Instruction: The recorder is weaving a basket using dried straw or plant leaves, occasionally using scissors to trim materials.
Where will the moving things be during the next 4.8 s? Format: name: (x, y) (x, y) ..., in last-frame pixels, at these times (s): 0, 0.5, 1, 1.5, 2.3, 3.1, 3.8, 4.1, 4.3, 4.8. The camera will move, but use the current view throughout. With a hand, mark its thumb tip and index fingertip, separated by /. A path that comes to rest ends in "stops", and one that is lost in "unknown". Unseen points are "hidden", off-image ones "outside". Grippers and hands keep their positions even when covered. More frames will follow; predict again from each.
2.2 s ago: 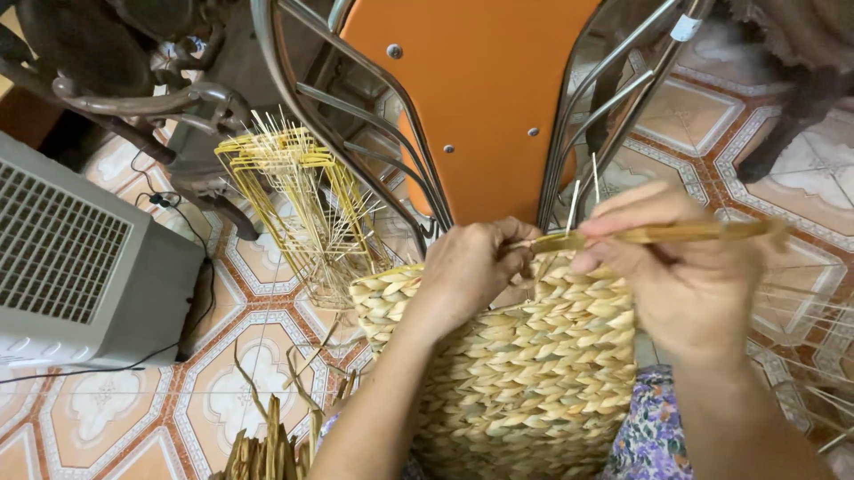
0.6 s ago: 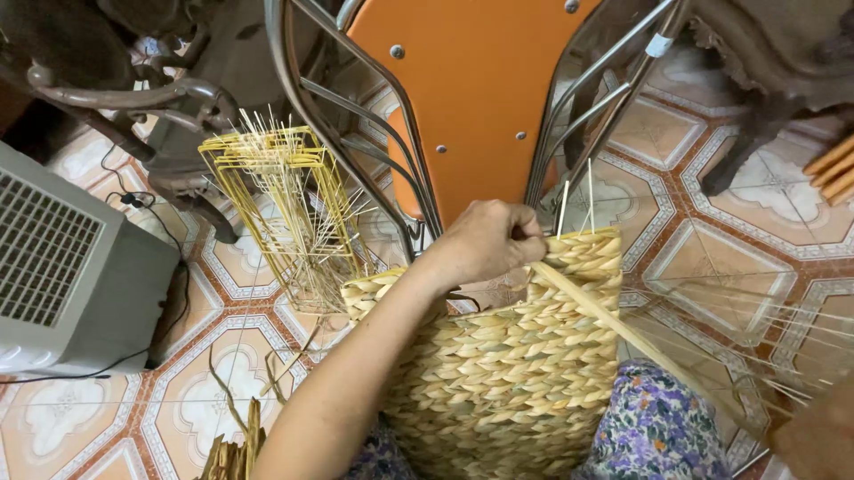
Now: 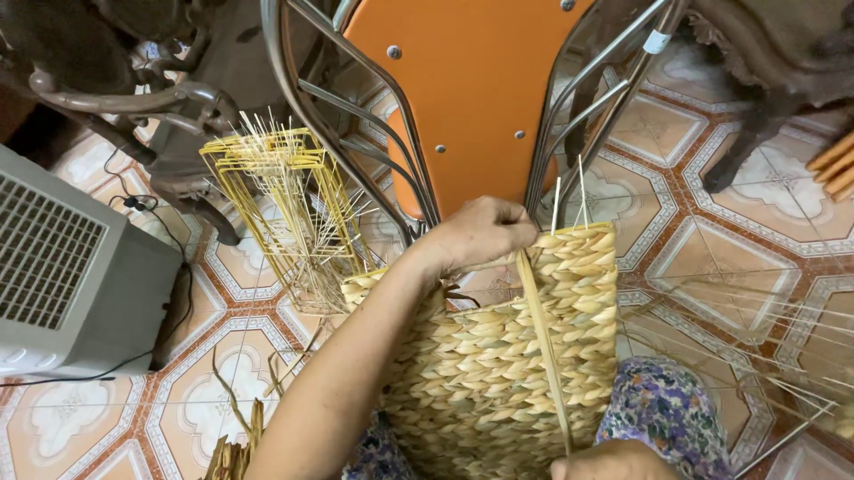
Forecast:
flat dried straw strand: (550, 353) (562, 349) (566, 344) (537, 328) (513, 322) (536, 347) (523, 318) (524, 322) (509, 277) (506, 241)
left hand: (534, 236)/(522, 245) (529, 241)/(522, 238) (529, 245)/(519, 237) (522, 242)/(522, 238) (519, 252)/(518, 240) (533, 262)/(513, 230) (506, 260)/(516, 250) (503, 245)/(517, 244) stops
right hand: outside/(567, 470) (622, 405)/(603, 404) (566, 271)/(564, 244) (542, 273)/(542, 239) (527, 300)/(538, 243) (536, 245)/(526, 250) (547, 196)/(535, 168) (498, 239)/(481, 241) (511, 196)/(509, 203) (501, 229)/(489, 230)

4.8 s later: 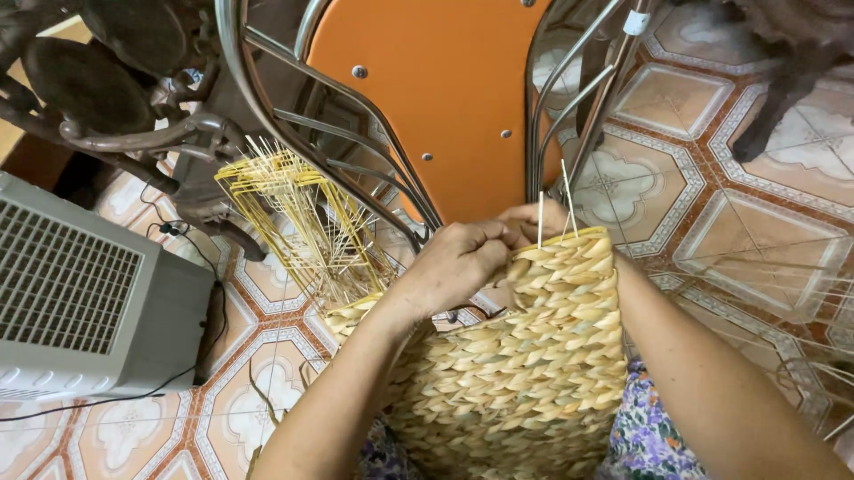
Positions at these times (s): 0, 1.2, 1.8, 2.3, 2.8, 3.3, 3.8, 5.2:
woven straw basket panel: (504, 380) (504, 371) (513, 376) (524, 375) (488, 387) (473, 378) stops
flat dried straw strand: (514, 249) (504, 269) (507, 262) (510, 249) (496, 262) (497, 258) (466, 272) hidden
dark metal scissors: hidden hidden hidden outside (826, 419) (586, 282) (620, 312) (633, 221)
left hand: (502, 251)/(517, 254) (502, 308)/(515, 283) (495, 283)/(503, 273) (497, 266)/(496, 258) (487, 272)/(483, 262) (500, 261)/(496, 250) (453, 223)/(416, 176) (554, 197)/(551, 191)
right hand: (511, 238)/(499, 239) (584, 230)/(571, 225) (690, 257)/(686, 232) outside outside (614, 327)/(614, 269) (631, 348)/(623, 288) (668, 253)/(633, 216)

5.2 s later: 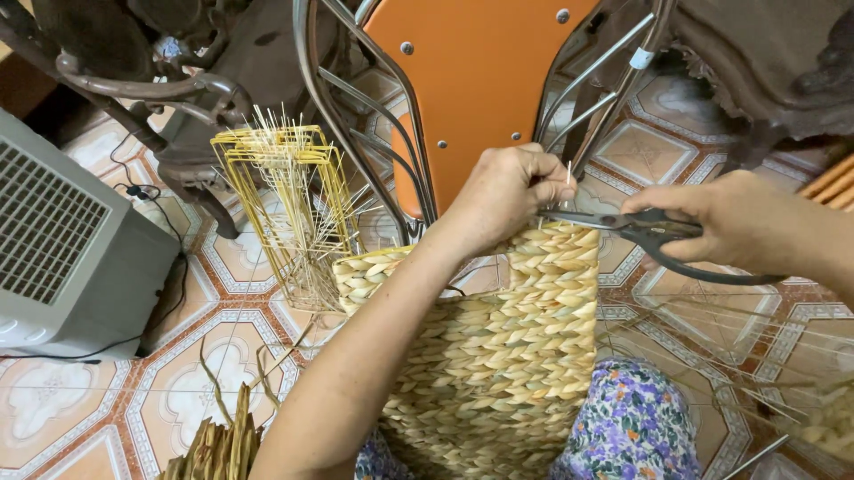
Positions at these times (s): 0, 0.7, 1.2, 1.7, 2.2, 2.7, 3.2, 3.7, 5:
woven straw basket panel: (478, 357) (480, 360) (482, 351) (490, 356) (496, 357) (497, 362) (489, 359) (495, 359) (503, 368)
left hand: (571, 189)/(568, 183) (542, 230)/(540, 228) (528, 222)/(527, 223) (540, 232)/(531, 233) (537, 231)/(520, 237) (542, 233)/(548, 216) (534, 218)/(539, 215) (552, 209)/(557, 214) (369, 204)/(357, 173)

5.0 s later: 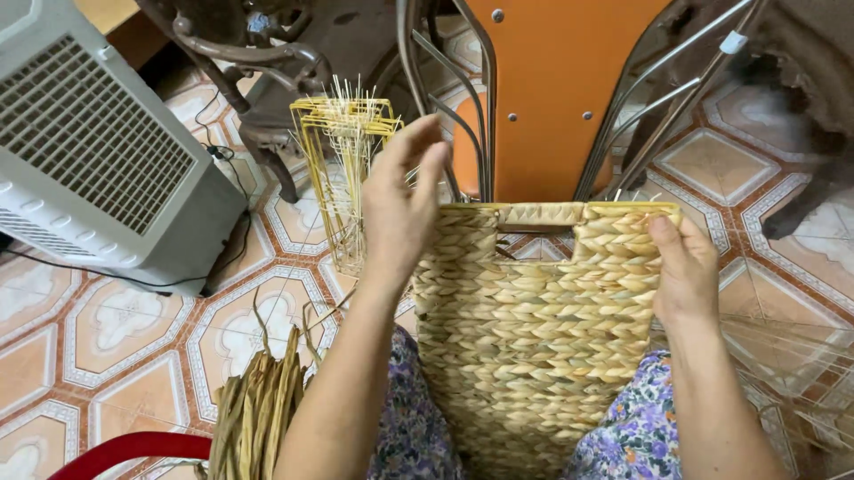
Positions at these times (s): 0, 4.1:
woven straw basket panel: (534, 331) (518, 307)
left hand: (440, 145)/(432, 117) (338, 377)/(353, 365)
right hand: (660, 219)/(645, 215) (510, 346)/(486, 350)

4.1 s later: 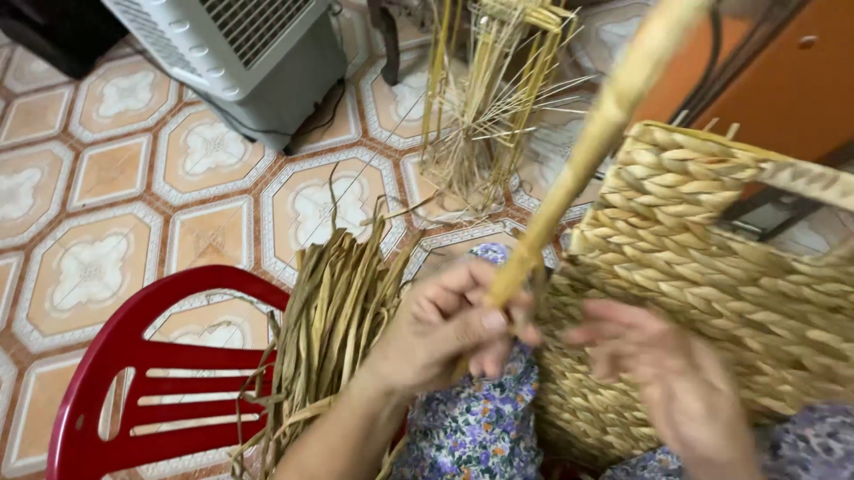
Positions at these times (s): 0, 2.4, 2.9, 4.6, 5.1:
dark metal scissors: hidden outside (779, 385) outside hidden
long dried straw strand: (567, 187) (763, 317) (784, 324) (662, 276) (662, 220)
left hand: (498, 312)/(515, 304) (777, 332)/(782, 364) (778, 347)/(747, 391) (571, 161)/(608, 195) (584, 193)/(615, 189)
right hand: (677, 341)/(632, 333) outside (749, 416)/(779, 354) outside/(747, 462) unknown

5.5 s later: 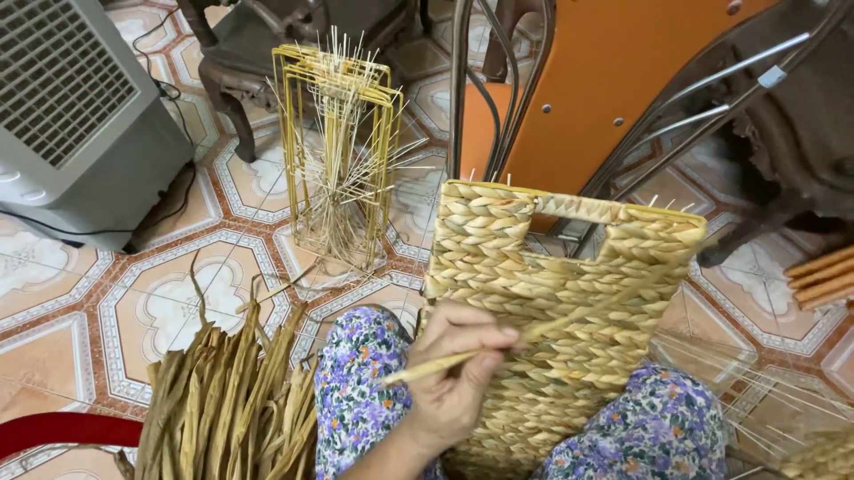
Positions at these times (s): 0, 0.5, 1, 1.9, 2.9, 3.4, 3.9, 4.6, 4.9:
woven straw basket panel: (547, 320) (547, 320) (547, 326) (625, 359) (510, 355) (485, 361) (487, 362) (488, 364) (476, 366)
long dried straw strand: (527, 336) (717, 387) (648, 331) (563, 322) (599, 371) (611, 393) (616, 374) (635, 385) (500, 368)
low maroon stool: hidden hidden hidden (484, 339) (487, 281) stops
left hand: (499, 354)/(508, 336) (521, 346)/(517, 294) (418, 222)/(432, 195) (433, 318)/(420, 327) (426, 276)/(439, 263) (408, 297)/(422, 289) (419, 296)/(432, 295) (428, 298)/(439, 292) (427, 300)/(438, 297)

